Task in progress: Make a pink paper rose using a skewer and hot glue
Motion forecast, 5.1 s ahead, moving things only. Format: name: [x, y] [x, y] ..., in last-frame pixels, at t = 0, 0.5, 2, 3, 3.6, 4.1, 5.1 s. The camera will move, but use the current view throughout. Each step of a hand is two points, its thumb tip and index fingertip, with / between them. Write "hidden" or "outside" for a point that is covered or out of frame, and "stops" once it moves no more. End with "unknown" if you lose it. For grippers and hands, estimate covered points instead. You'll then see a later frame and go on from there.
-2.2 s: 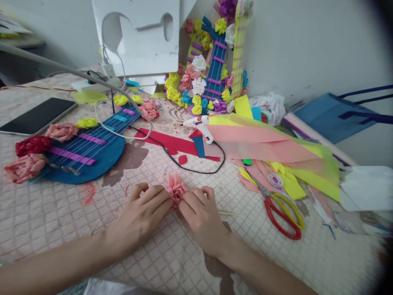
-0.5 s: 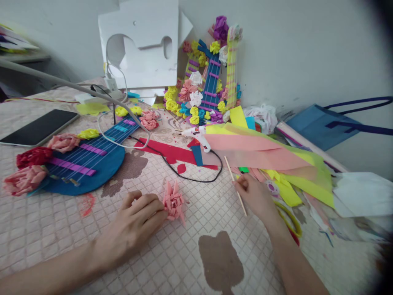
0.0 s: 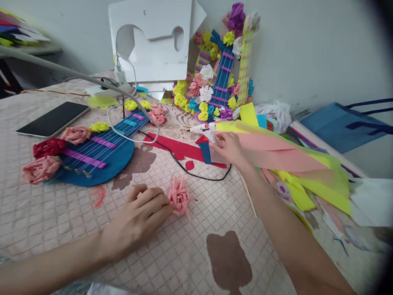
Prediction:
white hot glue gun: [206, 129] [220, 139] [206, 220] [213, 220] [219, 145] [203, 136] [204, 136]
left hand: [167, 212]/[173, 212] [166, 210]/[171, 212] [166, 210]/[172, 211] [170, 207]/[173, 209] [170, 204]/[172, 206] [169, 203]/[171, 201] [171, 203]/[172, 198]
right hand: [210, 145]/[215, 140] [220, 155]/[222, 156] [224, 226]/[218, 226] [223, 227]/[215, 222] [219, 157]/[219, 157] [204, 147]/[207, 143] [184, 209]/[180, 178]

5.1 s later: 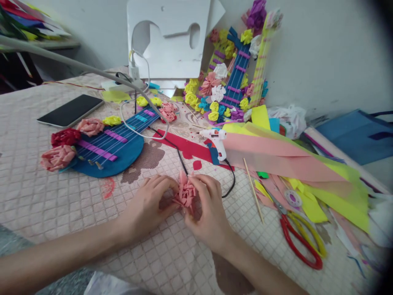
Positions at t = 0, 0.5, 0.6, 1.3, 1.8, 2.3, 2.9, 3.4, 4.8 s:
pink paper rose: [187, 193] [186, 191] [186, 192] [186, 191] [187, 191] [187, 191] [187, 190] [209, 181] [213, 180]
left hand: [178, 201]/[180, 196] [174, 199]/[177, 185] [174, 199]/[178, 186] [174, 196]/[180, 185] [176, 197]/[181, 185] [176, 196]/[182, 186] [177, 197]/[181, 185] [201, 193]/[203, 179] [211, 185]/[209, 174]
right hand: [191, 208]/[189, 177] [191, 205]/[188, 177] [191, 206]/[187, 177] [191, 204]/[187, 178] [192, 203]/[187, 179] [190, 204]/[185, 178] [193, 204]/[187, 179] [213, 195]/[220, 167] [213, 193]/[222, 168]

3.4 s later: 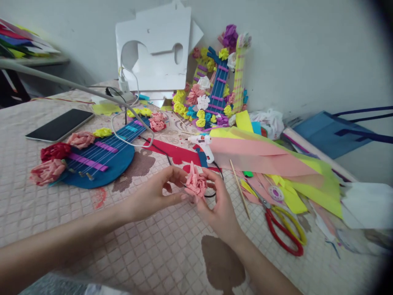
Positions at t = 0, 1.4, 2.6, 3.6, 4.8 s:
pink paper rose: [195, 183] [199, 182] [198, 187] [189, 197] [178, 199]
wooden skewer: [239, 188] [239, 188] [239, 188] [241, 189] [196, 212]
left hand: [188, 194]/[189, 181] [197, 186]/[196, 176] [197, 192]/[197, 183] [187, 200]/[190, 190] [175, 195]/[171, 197]
right hand: [200, 196]/[204, 169] [199, 194]/[205, 170] [209, 189]/[207, 193] [242, 175]/[243, 176] [199, 213]/[195, 216]

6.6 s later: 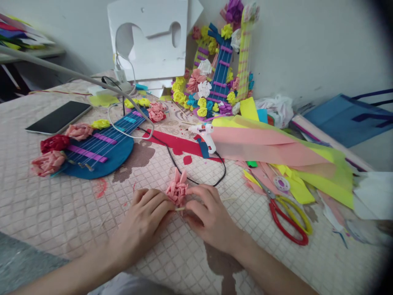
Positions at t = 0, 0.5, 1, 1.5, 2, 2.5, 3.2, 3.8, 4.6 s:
right hand: [189, 213]/[186, 212] [188, 209]/[184, 212] [186, 213]/[181, 211] [187, 210]/[182, 212] [185, 207]/[182, 211] [190, 208]/[184, 212] [182, 211]/[181, 214] [181, 213]/[177, 208] [180, 210]/[178, 213]

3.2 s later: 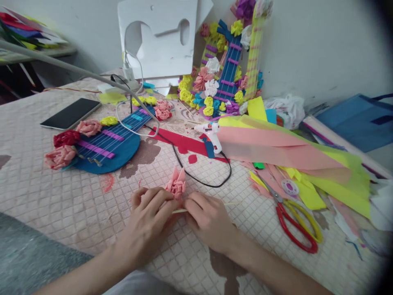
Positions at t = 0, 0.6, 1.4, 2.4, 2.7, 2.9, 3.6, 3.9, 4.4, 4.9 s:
wooden skewer: [203, 208] [201, 206] [201, 205] [205, 205] [206, 205] [206, 205] [202, 205] [202, 202] [205, 200] [205, 201]
left hand: [177, 208]/[181, 208] [175, 208]/[182, 210] [174, 208]/[179, 210] [173, 209]/[181, 211] [174, 210]/[181, 209] [173, 210]/[180, 209] [166, 204]/[172, 203] [168, 196]/[171, 197] [175, 201]/[178, 203] [175, 204]/[179, 204]
right hand: [186, 209]/[185, 213] [185, 211]/[181, 206] [185, 209]/[182, 211] [185, 208]/[182, 213] [185, 208]/[182, 212] [185, 209]/[180, 212] [186, 208]/[181, 211] [183, 207]/[179, 206] [187, 203]/[181, 201] [187, 205]/[184, 205]

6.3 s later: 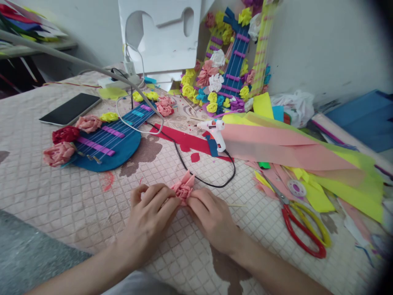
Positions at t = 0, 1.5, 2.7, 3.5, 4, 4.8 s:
pink paper rose: [184, 188] [178, 175] stops
wooden skewer: [210, 206] hidden [238, 170] stops
white hot glue gun: [212, 127] [211, 125] [196, 187] [192, 186] [195, 190] [211, 188]
left hand: [176, 203]/[182, 206] [166, 184]/[168, 187] [165, 183]/[168, 186] [164, 183]/[168, 187] [165, 183]/[168, 187] [168, 182]/[167, 182]
right hand: [191, 206]/[186, 206] [218, 149]/[222, 144] [210, 207]/[215, 207] [210, 202]/[213, 204] [213, 208]/[212, 208] [219, 205]/[227, 206]

